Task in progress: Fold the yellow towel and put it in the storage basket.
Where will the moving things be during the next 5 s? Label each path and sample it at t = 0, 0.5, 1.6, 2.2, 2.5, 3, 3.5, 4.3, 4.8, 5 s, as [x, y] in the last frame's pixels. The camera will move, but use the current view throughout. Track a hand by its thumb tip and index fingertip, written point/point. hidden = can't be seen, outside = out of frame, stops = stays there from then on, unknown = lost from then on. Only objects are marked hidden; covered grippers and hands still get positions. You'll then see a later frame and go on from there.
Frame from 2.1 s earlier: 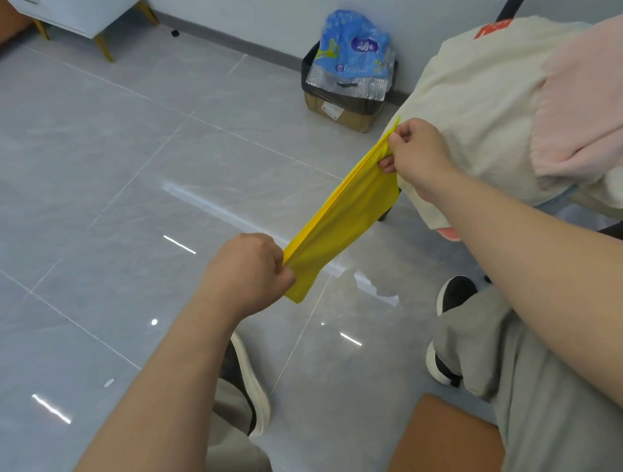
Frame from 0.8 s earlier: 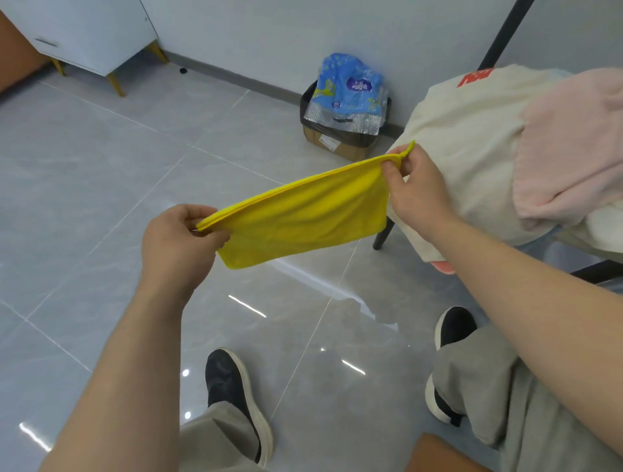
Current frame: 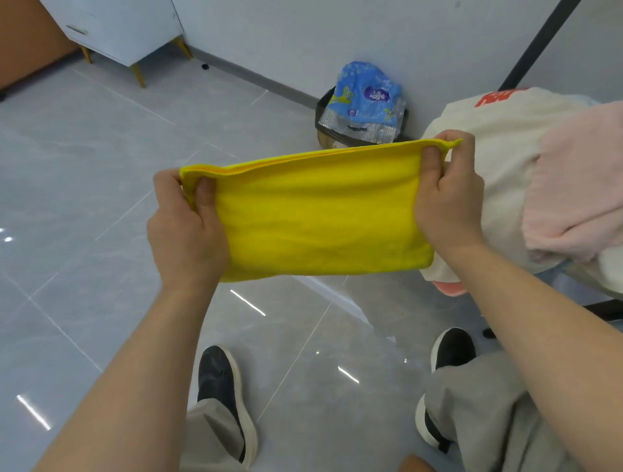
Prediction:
yellow towel: [319, 212] [319, 238] [324, 226] [319, 218] [321, 226] [309, 239] [321, 273] [310, 260] [324, 270] [319, 243]
left hand: [193, 178]/[185, 184] [216, 215]/[218, 215] [227, 210]/[234, 190] [224, 212]/[213, 171] [243, 220]/[232, 183] [269, 216]/[272, 193] [307, 225]/[304, 200] [304, 221]/[297, 192] [325, 244]/[310, 208] [323, 262]/[302, 220]
right hand: [436, 147]/[433, 144] [388, 185]/[388, 174] [402, 180]/[391, 167] [407, 181]/[392, 161] [405, 182]/[390, 160] [347, 204]/[340, 193] [324, 234]/[307, 218] [320, 231]/[321, 199] [324, 221]/[324, 221] [335, 209]/[335, 209]

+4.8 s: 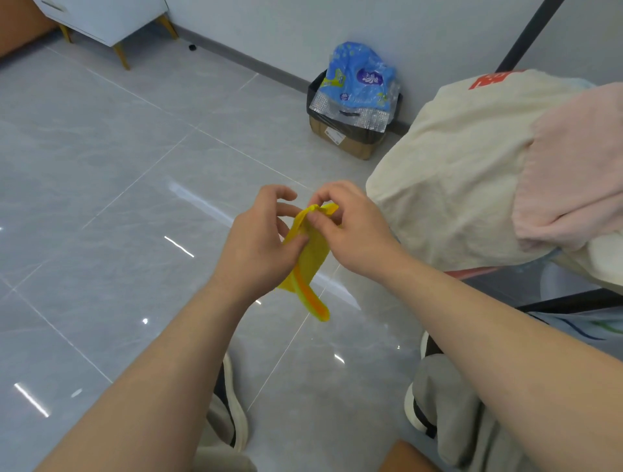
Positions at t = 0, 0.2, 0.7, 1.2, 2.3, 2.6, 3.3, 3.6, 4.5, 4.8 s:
yellow towel: [309, 261] [303, 233] [326, 235] [323, 218] [321, 213] [308, 218] [310, 235] [312, 230] [314, 219] [317, 228]
left hand: [309, 233]/[294, 197] [308, 252]/[286, 209] [311, 250]/[294, 229] [323, 243]/[296, 233] [275, 209]/[270, 218] [239, 175]/[239, 188] [249, 195]/[244, 208] [259, 200]/[261, 223] [266, 187]/[268, 217] [269, 208]/[266, 221]
right hand: [309, 210]/[308, 209] [320, 197]/[320, 197] [340, 179]/[342, 180] [350, 169]/[352, 171] [379, 161]/[381, 160] [373, 161]/[373, 161] [338, 197]/[342, 206] [357, 186]/[356, 199] [368, 169]/[370, 181] [354, 179]/[357, 199]

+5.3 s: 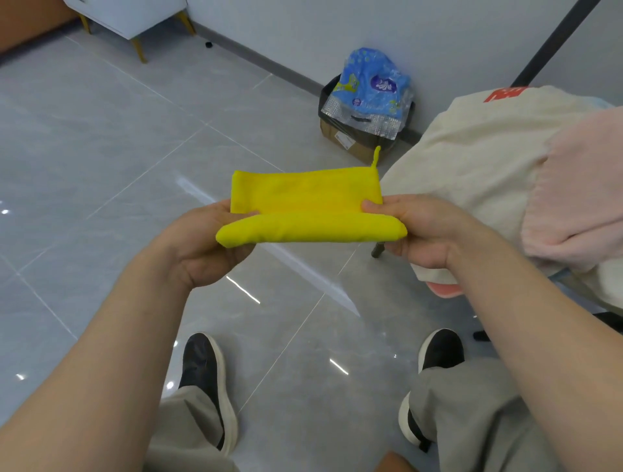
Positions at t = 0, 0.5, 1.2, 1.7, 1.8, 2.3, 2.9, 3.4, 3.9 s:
yellow towel: [310, 206] [313, 200] [325, 220] [324, 234] [323, 236] [298, 265] [138, 230] outside outside
left hand: [270, 215]/[281, 200] [252, 208]/[258, 176] [251, 182]/[264, 210] [277, 224]/[276, 213] [281, 229]/[287, 225] [273, 252]/[262, 247] [71, 253]/[93, 258] outside outside
right hand: [360, 206]/[350, 210] [376, 199]/[354, 183] [371, 207]/[371, 202] [364, 219]/[369, 210] [361, 224]/[364, 209] [328, 263]/[318, 264] [216, 211]/[225, 233] outside outside

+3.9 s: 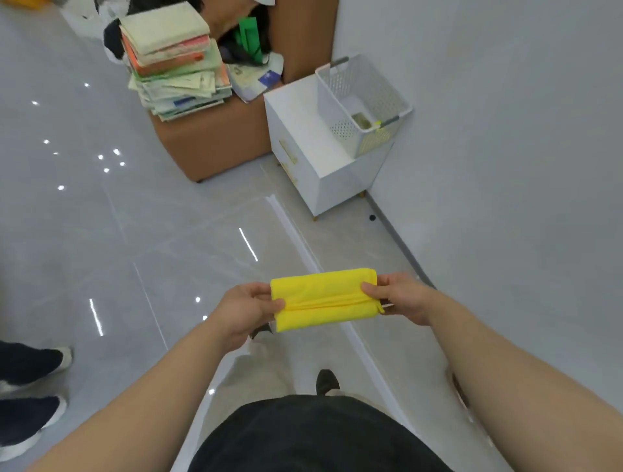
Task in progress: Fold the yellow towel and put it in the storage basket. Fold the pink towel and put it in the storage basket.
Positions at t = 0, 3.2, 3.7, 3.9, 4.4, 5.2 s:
yellow towel: [325, 299] [344, 83] [343, 90] [343, 90] hidden hidden
left hand: [284, 306]/[282, 293] [330, 99]/[325, 103] [350, 49]/[350, 60] [379, 70]/[375, 83] [458, 356]/[456, 367] outside
right hand: [360, 286]/[357, 290] [352, 100]/[352, 93] [379, 66]/[374, 70] [396, 97]/[391, 96] [447, 432]/[445, 412] outside

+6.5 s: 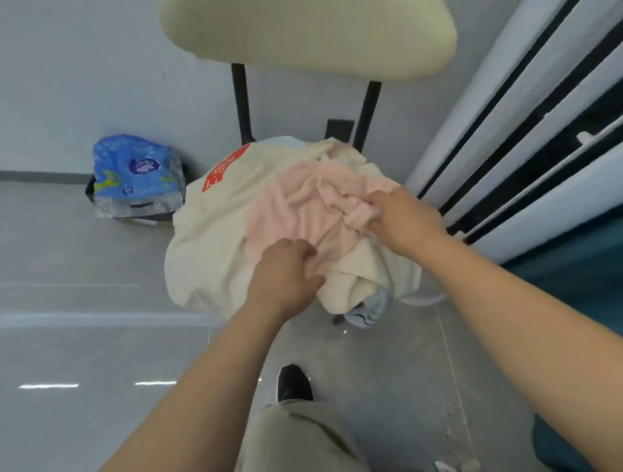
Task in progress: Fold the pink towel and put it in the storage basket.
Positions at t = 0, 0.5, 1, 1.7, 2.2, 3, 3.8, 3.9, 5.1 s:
pink towel: [313, 212] [370, 270] [106, 458] [68, 417] [105, 406] [87, 417] [87, 447] [88, 448] [73, 434]
left hand: [320, 277]/[312, 253] [375, 323]/[306, 266] outside outside [14, 448]/[21, 427] [17, 443]/[17, 424] [14, 441]/[32, 415] [22, 440]/[41, 418] outside
right hand: [369, 218]/[367, 201] [409, 169]/[428, 211] unknown

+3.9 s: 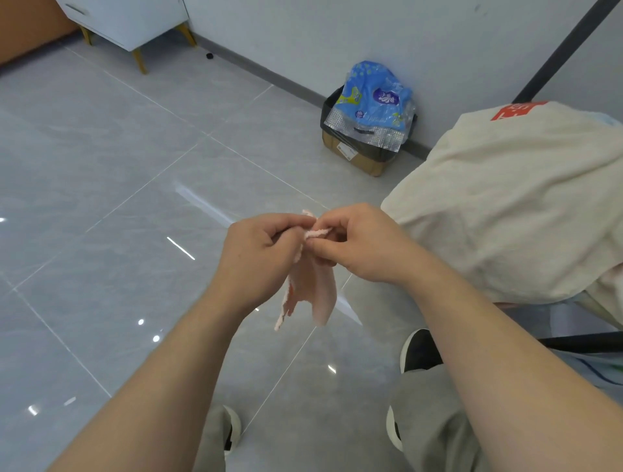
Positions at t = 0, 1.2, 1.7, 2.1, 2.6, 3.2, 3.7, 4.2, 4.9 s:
pink towel: [310, 280] [291, 264] [303, 268] [305, 269] [315, 268] [295, 278] [312, 276] [311, 279] [329, 249]
left hand: [298, 230]/[321, 222] [236, 240]/[267, 208] [280, 239]/[281, 220] [267, 237]/[273, 234] [255, 240]/[273, 229] [288, 240]/[288, 241] [279, 237]/[274, 236] [297, 240]/[276, 231] [315, 257]/[308, 220]
right hand: [303, 239]/[306, 243] [324, 240]/[355, 265] [370, 252]/[363, 244] [357, 230]/[340, 221] [329, 238]/[329, 236] [306, 257]/[316, 247] [322, 235]/[325, 238] [296, 243]/[295, 227] [338, 183]/[341, 190]

